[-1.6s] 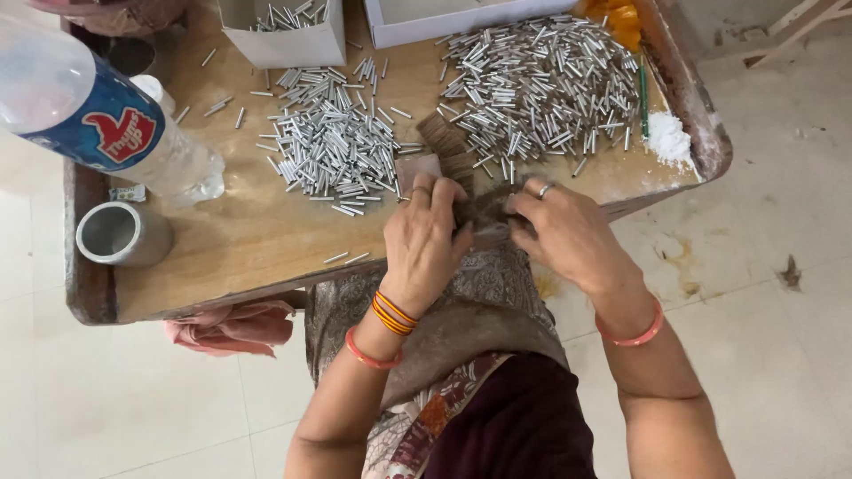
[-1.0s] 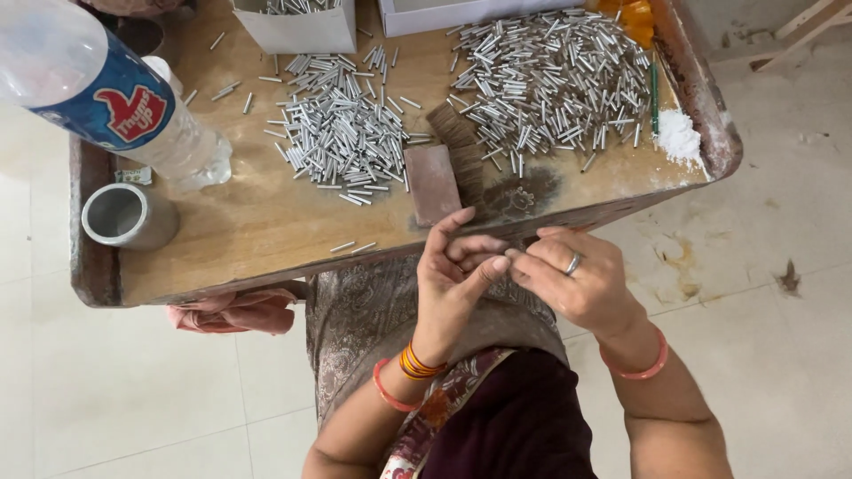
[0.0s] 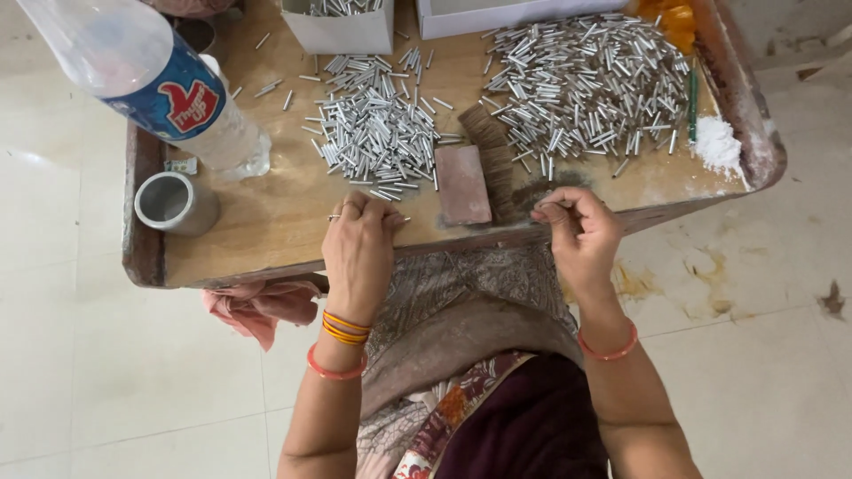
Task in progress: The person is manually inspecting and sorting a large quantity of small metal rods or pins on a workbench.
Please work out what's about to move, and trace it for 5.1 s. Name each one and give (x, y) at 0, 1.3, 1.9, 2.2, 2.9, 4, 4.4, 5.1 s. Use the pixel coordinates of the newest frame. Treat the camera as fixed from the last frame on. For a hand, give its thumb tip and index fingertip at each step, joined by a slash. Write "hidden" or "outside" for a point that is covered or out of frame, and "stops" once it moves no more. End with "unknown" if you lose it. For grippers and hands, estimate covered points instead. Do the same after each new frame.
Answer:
pinkish rectangular block: (462, 185) (462, 185) (462, 185) (462, 185) (462, 185) (462, 168) stops
small silver metal tube: (403, 220) (494, 246) (496, 256) (491, 258) (488, 266) hidden hidden hidden
left hand: (399, 212)/(392, 209) (486, 254)/(485, 244) (488, 261)/(438, 225) (476, 258)/(434, 231) (479, 267)/(431, 229) (475, 223)/(488, 194) (496, 210)/(496, 188) (502, 229)/(492, 181)
right hand: (545, 200)/(548, 199) (521, 248)/(518, 243) (510, 252)/(513, 248) (499, 273)/(505, 230) (497, 271)/(493, 256) (513, 219)/(511, 204) (508, 220)/(506, 199) (538, 226)/(541, 201)

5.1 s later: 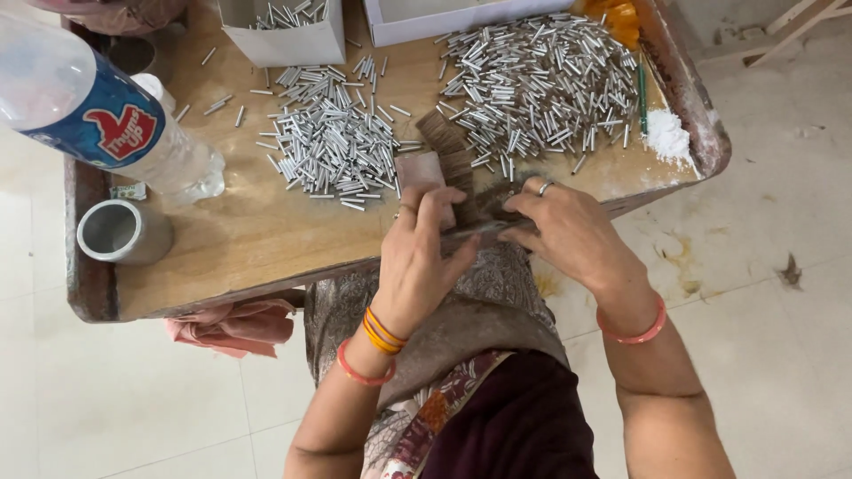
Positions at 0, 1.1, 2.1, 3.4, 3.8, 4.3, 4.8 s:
pinkish rectangular block: (423, 185) (424, 203) (424, 203) (424, 203) (424, 203) (424, 203) (431, 194)
small silver metal tube: hidden hidden (467, 269) (454, 282) (446, 281) hidden hidden
left hand: (472, 243)/(457, 196) (398, 244)/(394, 230) (461, 274)/(415, 235) (444, 284)/(396, 262) (443, 280)/(399, 260) (421, 250)/(401, 231) (464, 231)/(442, 189)
right hand: (509, 236)/(510, 210) (516, 225)/(511, 227) (483, 265)/(481, 262) (465, 291)/(461, 279) (450, 291)/(450, 276) (494, 220)/(525, 175) (530, 215)/(516, 164)

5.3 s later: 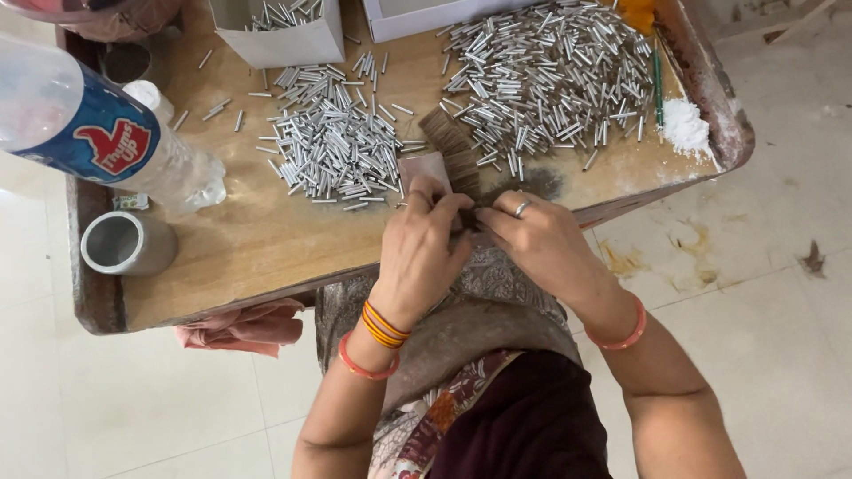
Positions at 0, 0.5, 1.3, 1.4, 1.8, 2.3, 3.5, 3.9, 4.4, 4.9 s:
small silver metal tube: hidden hidden hidden hidden (352, 212) (368, 215) (468, 273) (457, 272) (463, 280) hidden
left hand: (466, 235)/(465, 201) (470, 227)/(466, 209) (455, 267)/(444, 246) (480, 272)/(453, 226) (464, 269)/(439, 232) (371, 219)/(365, 212) (458, 270)/(412, 258) (450, 272)/(405, 256) (458, 281)/(405, 256) (467, 236)/(443, 187)
right hand: (484, 234)/(481, 213) (482, 225)/(482, 214) (503, 244)/(507, 238) (498, 259)/(502, 251) (474, 295)/(481, 269) (514, 209)/(511, 206) (488, 261)/(490, 253) (472, 276)/(465, 267) (478, 283)/(468, 272) (530, 210)/(525, 159)

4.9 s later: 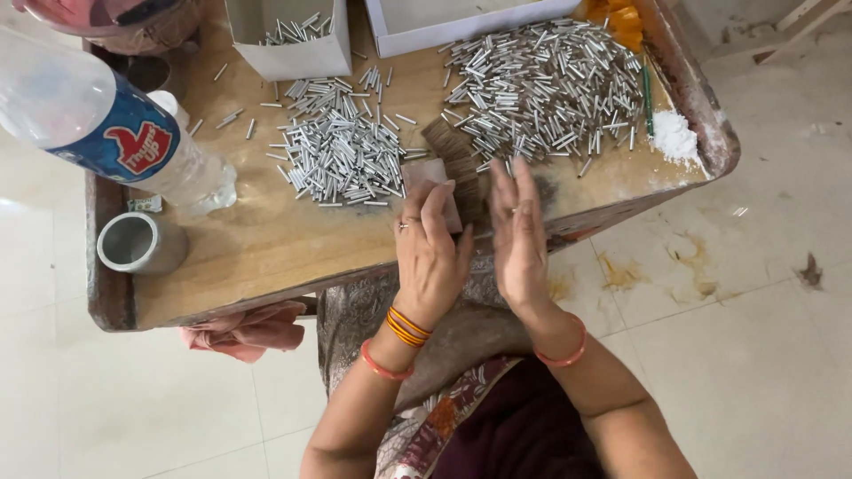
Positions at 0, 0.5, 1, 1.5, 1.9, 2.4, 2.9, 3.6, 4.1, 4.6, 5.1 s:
left hand: (468, 234)/(446, 184) (463, 229)/(463, 200) (470, 221)/(466, 208) (471, 240)/(447, 201) (492, 265)/(463, 217) (458, 272)/(448, 243) (386, 211)/(376, 211) (461, 278)/(458, 264) (462, 274)/(413, 252) (450, 275)/(403, 259) (448, 280)/(401, 259)
right hand: (528, 207)/(523, 161) (483, 226)/(473, 208) (485, 221)/(487, 209) (506, 234)/(510, 208) (501, 268)/(502, 253) (473, 283)/(473, 270) (509, 210)/(509, 208) (489, 262)/(487, 259) (481, 265)/(484, 260) (470, 281)/(465, 270) (470, 295)/(464, 270)

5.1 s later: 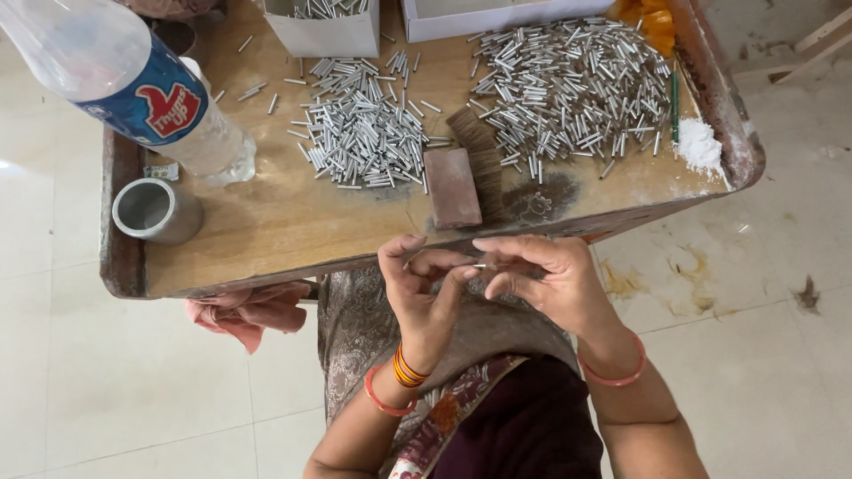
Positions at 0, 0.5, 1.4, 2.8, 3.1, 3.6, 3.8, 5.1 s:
left hand: (466, 266)/(422, 241) (460, 265)/(422, 242) (482, 227)/(473, 173) (492, 193)/(489, 177) (499, 222)/(496, 161) (519, 268)/(497, 214) (516, 256)/(485, 208) (467, 249)/(467, 242)
right hand: (490, 282)/(486, 256) (467, 278)/(472, 253) (489, 235)/(493, 189) (514, 192)/(524, 175) (546, 226)/(548, 208) (538, 250)/(544, 243) (526, 266)/(532, 254) (514, 241)/(511, 235)

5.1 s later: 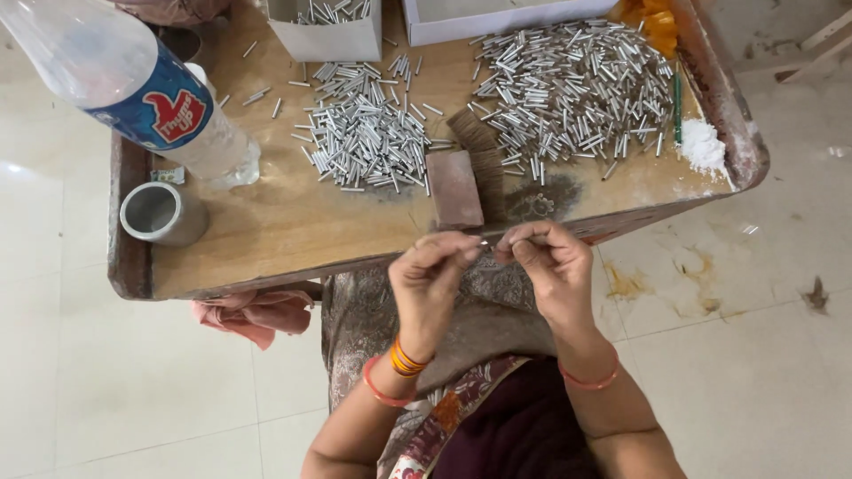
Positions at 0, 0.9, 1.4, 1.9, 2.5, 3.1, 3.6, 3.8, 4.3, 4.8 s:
pinkish rectangular block: (454, 190) (454, 190) (454, 190) (454, 190) (473, 197) (471, 193) (469, 192) (469, 191) (466, 192) (461, 189)
small silver metal tube: (483, 243) (487, 257) (481, 263) (476, 265) hidden hidden hidden hidden hidden hidden
left hand: (469, 253)/(468, 246) (473, 257)/(431, 239) (472, 266)/(424, 237) (473, 268)/(429, 243) (514, 227)/(458, 164) (513, 232)/(450, 162) (515, 234)/(451, 161) (513, 233)/(451, 158) (509, 236)/(449, 160) (497, 235)/(437, 166)
right hand: (515, 245)/(513, 239) (501, 269)/(498, 238) (488, 273)/(485, 260) (491, 266)/(483, 256) (459, 135)/(454, 110) (537, 162)/(532, 150) (529, 138)/(532, 127) (529, 140)/(535, 126) (564, 162)/(538, 124) (523, 226)/(518, 178)

